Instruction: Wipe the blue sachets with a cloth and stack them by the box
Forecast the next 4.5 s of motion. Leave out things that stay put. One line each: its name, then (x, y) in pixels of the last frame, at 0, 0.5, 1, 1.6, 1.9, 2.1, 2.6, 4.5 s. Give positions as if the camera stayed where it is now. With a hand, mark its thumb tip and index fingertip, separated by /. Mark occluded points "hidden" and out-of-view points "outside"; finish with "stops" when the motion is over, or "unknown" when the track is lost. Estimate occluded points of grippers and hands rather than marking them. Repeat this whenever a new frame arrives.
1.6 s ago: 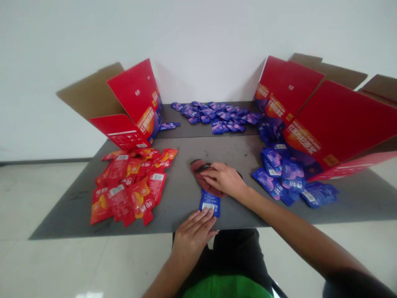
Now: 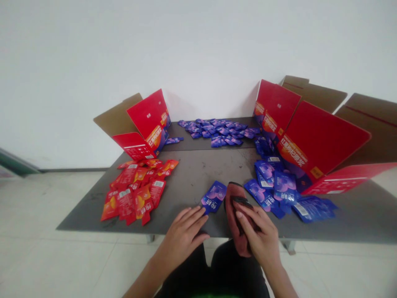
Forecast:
reddish-brown cloth with black trim: (238, 217) (209, 190) (208, 194) (216, 181) (200, 205) (218, 184) (221, 181) hidden
blue sachet: (213, 198) (208, 207) (206, 211) (211, 205) (217, 194) (211, 206) (211, 205) hidden
left hand: (208, 235)/(209, 217) (213, 239)/(212, 220) (211, 237)/(211, 227) (210, 238)/(211, 227) (209, 238)/(211, 229) (209, 238)/(212, 228) (209, 240)/(210, 229) (278, 141)/(271, 140)
right hand: (240, 213)/(236, 203) (208, 190)/(204, 186) (209, 195)/(206, 191) (215, 184)/(213, 181) (203, 202)/(199, 197) (216, 186)/(214, 182) (219, 186)/(216, 180) unknown

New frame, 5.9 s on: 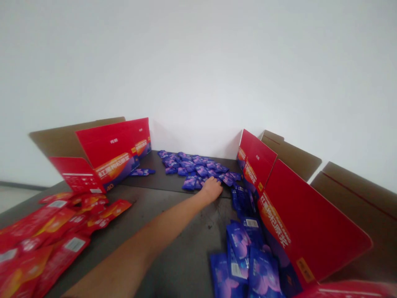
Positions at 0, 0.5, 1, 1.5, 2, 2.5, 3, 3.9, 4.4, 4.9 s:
reddish-brown cloth with black trim: hidden hidden outside outside (129, 291) outside outside (120, 293) (132, 276) (127, 280)
blue sachet: hidden (207, 190) outside outside outside (133, 289) (139, 282) outside outside outside
left hand: (222, 193)/(223, 189) (202, 191)/(209, 188) outside outside outside outside outside outside outside outside

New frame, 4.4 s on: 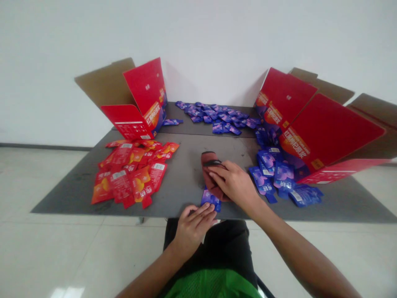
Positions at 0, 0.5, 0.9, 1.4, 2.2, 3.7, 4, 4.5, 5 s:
reddish-brown cloth with black trim: (212, 174) (212, 175) (214, 167) (214, 168) (208, 189) (206, 191) (211, 175) (221, 165) (243, 205)
blue sachet: (210, 199) (210, 200) (211, 196) (211, 196) (202, 203) (214, 174) (211, 201) (213, 193) (214, 194)
left hand: (215, 220)/(218, 214) (216, 220)/(217, 214) (216, 220)/(219, 213) (216, 220)/(219, 213) (216, 218)/(218, 216) (216, 218)/(218, 216) (216, 218)/(217, 214) (219, 221)/(219, 213) (222, 185)/(216, 173)
right hand: (212, 176)/(208, 171) (211, 176)/(206, 171) (213, 166)/(210, 163) (214, 167)/(210, 163) (207, 185)/(203, 183) (208, 189)/(203, 185) (211, 175)/(207, 171) (221, 161)/(217, 155) (247, 204)/(243, 193)

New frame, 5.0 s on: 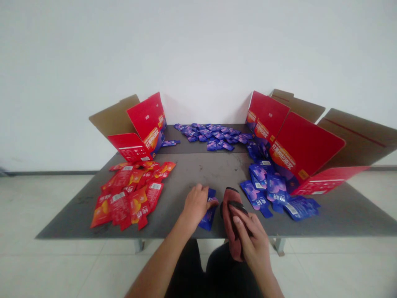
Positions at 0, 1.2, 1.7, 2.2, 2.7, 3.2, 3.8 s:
reddish-brown cloth with black trim: (233, 221) (194, 205) (191, 213) (190, 214) (196, 204) (219, 202) (232, 218)
blue sachet: (208, 211) (204, 189) (203, 193) (203, 193) (203, 196) (203, 199) (203, 194)
left hand: (216, 202)/(210, 190) (200, 238)/(206, 231) (201, 237)/(207, 232) (201, 237)/(207, 233) (200, 236)/(207, 230) (203, 215)/(203, 203) (203, 204)/(200, 204)
right hand: (237, 219)/(232, 208) (194, 209)/(190, 205) (193, 212)/(188, 208) (193, 212)/(188, 208) (196, 204)/(192, 200) (220, 200)/(217, 190) (235, 217)/(230, 208)

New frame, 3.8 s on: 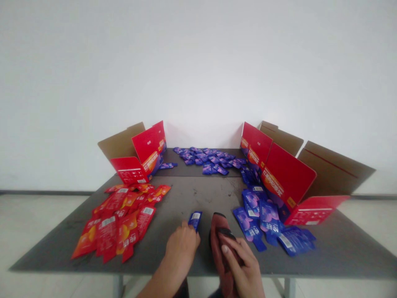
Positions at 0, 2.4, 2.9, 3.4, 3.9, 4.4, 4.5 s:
reddish-brown cloth with black trim: (221, 250) hidden hidden (216, 253) (222, 260) (218, 253) (212, 244)
blue sachet: hidden (225, 173) (226, 169) (190, 217) (187, 227) (184, 230) (182, 233)
left hand: (193, 233)/(191, 234) (225, 177)/(227, 170) (224, 171)/(228, 170) (191, 202)/(189, 209) (187, 233)/(184, 215) (190, 276)/(189, 254) (185, 279)/(188, 259)

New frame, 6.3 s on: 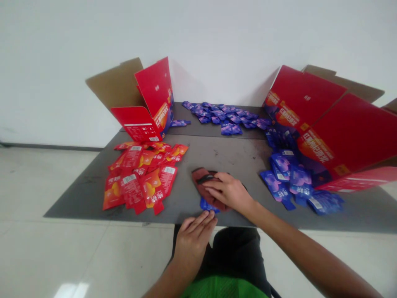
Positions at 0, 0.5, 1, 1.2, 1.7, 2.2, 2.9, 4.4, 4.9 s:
reddish-brown cloth with black trim: (207, 185) (208, 178) (211, 173) (207, 183) (204, 197) (205, 195) (250, 198) (221, 169) (225, 168)
blue sachet: (208, 204) (210, 202) (211, 198) (207, 206) (213, 181) (214, 180) (216, 192) (218, 194) (218, 195)
left hand: (210, 228)/(218, 221) (211, 228)/(218, 221) (212, 228)/(219, 221) (212, 227)/(218, 222) (212, 227)/(217, 224) (211, 226)/(217, 223) (221, 199)/(211, 183) (217, 228)/(221, 217) (217, 228)/(222, 219)
right hand: (208, 189)/(203, 185) (208, 182)/(204, 178) (209, 175)/(207, 173) (206, 186)/(201, 181) (205, 196)/(201, 193) (206, 195)/(201, 191) (252, 195)/(247, 183) (220, 173)/(216, 169) (223, 172)/(220, 167)

